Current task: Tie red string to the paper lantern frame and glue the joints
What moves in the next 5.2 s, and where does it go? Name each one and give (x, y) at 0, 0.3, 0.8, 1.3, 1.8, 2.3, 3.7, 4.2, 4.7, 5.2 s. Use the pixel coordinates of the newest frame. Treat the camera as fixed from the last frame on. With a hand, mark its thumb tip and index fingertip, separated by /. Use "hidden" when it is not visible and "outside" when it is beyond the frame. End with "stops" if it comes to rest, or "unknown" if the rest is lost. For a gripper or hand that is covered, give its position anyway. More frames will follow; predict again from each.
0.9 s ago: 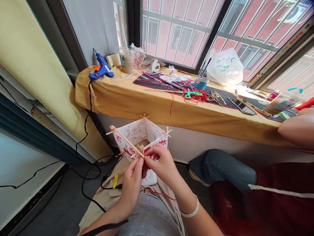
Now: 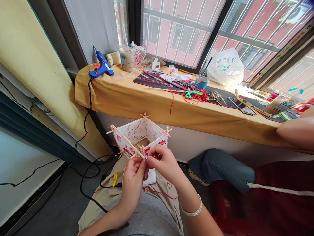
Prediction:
piece of red string: (146, 158) (147, 157) (146, 156) (145, 156) (144, 156) (145, 154) (144, 150) (144, 157) (144, 157) (142, 155)
right hand: (150, 159)/(149, 161) (148, 158)/(149, 159) (149, 157)/(148, 157) (149, 157)/(140, 158) (145, 157)/(140, 156) (149, 162)/(143, 153) (151, 142)/(149, 146) (146, 156)/(144, 158) (147, 156)/(142, 157) (144, 154)/(141, 153)

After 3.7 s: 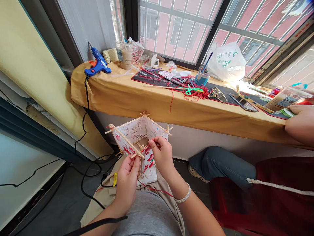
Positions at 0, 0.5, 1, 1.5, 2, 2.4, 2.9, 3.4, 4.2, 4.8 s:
piece of red string: (144, 150) (144, 157) (143, 157) stops
right hand: (151, 142)/(149, 146) (146, 156)/(144, 158) (147, 156)/(142, 157) (144, 154)/(141, 153) (143, 154)/(144, 157) (143, 154)/(143, 156) (143, 154)/(143, 155) (143, 154)/(143, 155) (144, 154)/(145, 153) (145, 155)/(140, 154)

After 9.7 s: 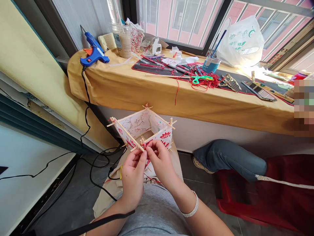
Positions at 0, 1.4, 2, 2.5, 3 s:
left hand: (147, 152)/(145, 148) (144, 147)/(144, 146) (146, 148)/(145, 147) (146, 150)/(145, 154) (145, 149)/(143, 149)
right hand: (147, 148)/(147, 149) (147, 148)/(145, 150) (149, 149)/(144, 150) (148, 153)/(142, 154) (146, 151)/(144, 151)

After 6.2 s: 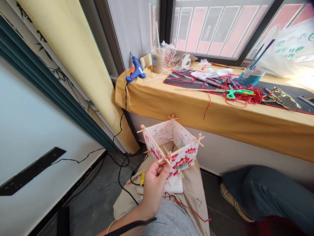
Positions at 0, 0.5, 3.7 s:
paper lantern with wooden stick frame: (171, 147) (171, 146) (154, 139)
left hand: (171, 162)/(170, 160) (172, 162)/(171, 160) (176, 173)/(175, 157)

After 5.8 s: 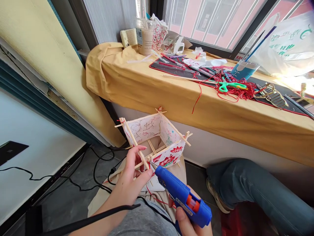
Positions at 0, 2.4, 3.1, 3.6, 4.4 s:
blue hot glue gun: hidden (167, 191) (163, 189) (163, 193) (173, 196)
left hand: (149, 168)/(145, 150) (141, 164)/(149, 151) (141, 163)/(149, 149) (141, 164)/(150, 150) (141, 168)/(145, 154)

